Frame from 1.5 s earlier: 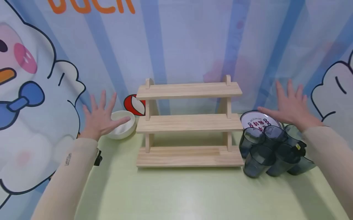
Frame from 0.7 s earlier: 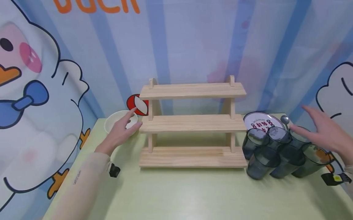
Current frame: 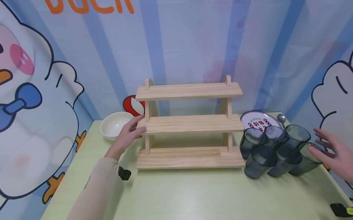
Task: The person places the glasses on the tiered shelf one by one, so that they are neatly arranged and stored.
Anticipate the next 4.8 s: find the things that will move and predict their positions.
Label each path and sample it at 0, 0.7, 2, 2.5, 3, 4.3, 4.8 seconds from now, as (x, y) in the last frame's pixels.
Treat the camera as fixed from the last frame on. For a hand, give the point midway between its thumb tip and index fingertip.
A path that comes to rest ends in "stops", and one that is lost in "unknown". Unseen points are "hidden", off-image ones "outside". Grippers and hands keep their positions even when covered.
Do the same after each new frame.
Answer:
dark blue translucent glass: (307, 160) (308, 159) hidden hidden (307, 127) (205, 95) (195, 82)
right hand: (300, 133) (296, 146) unknown

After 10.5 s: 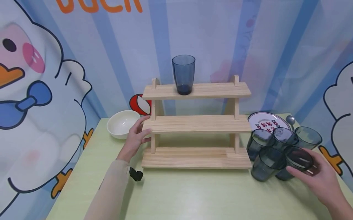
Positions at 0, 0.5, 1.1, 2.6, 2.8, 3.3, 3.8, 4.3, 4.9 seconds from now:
dark blue translucent glass: (295, 164) (306, 164) (320, 149) (254, 106) (247, 101) (235, 86) (228, 78) (221, 74) (218, 74)
right hand: (282, 152) (297, 151) (310, 137) (249, 96) (242, 92) (231, 79) (225, 72) (218, 66) (213, 65)

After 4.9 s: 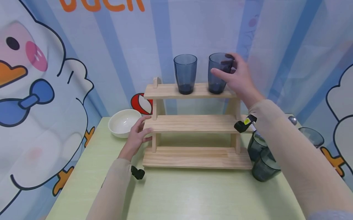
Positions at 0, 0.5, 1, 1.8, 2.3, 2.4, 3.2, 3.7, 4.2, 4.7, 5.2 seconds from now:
right hand: (215, 65) (215, 65) (221, 68) (255, 89) (271, 112) (272, 119) (268, 153) (265, 154) (262, 154) stops

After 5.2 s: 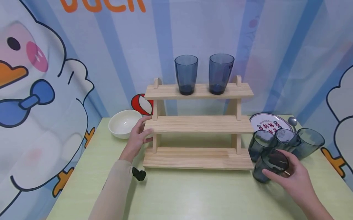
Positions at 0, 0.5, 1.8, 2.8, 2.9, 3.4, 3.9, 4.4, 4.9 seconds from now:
dark blue translucent glass: (270, 166) (273, 167) (248, 143) (205, 116) (203, 114) (194, 109) (189, 110) stops
right hand: (262, 155) (264, 155) (241, 133) (202, 107) (199, 105) (190, 101) (186, 100) stops

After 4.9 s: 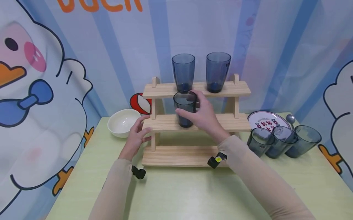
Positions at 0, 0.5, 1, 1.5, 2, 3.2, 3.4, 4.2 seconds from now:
right hand: (183, 100) (185, 102) (199, 108) (225, 114) (261, 117) (296, 129) (293, 132) (295, 134)

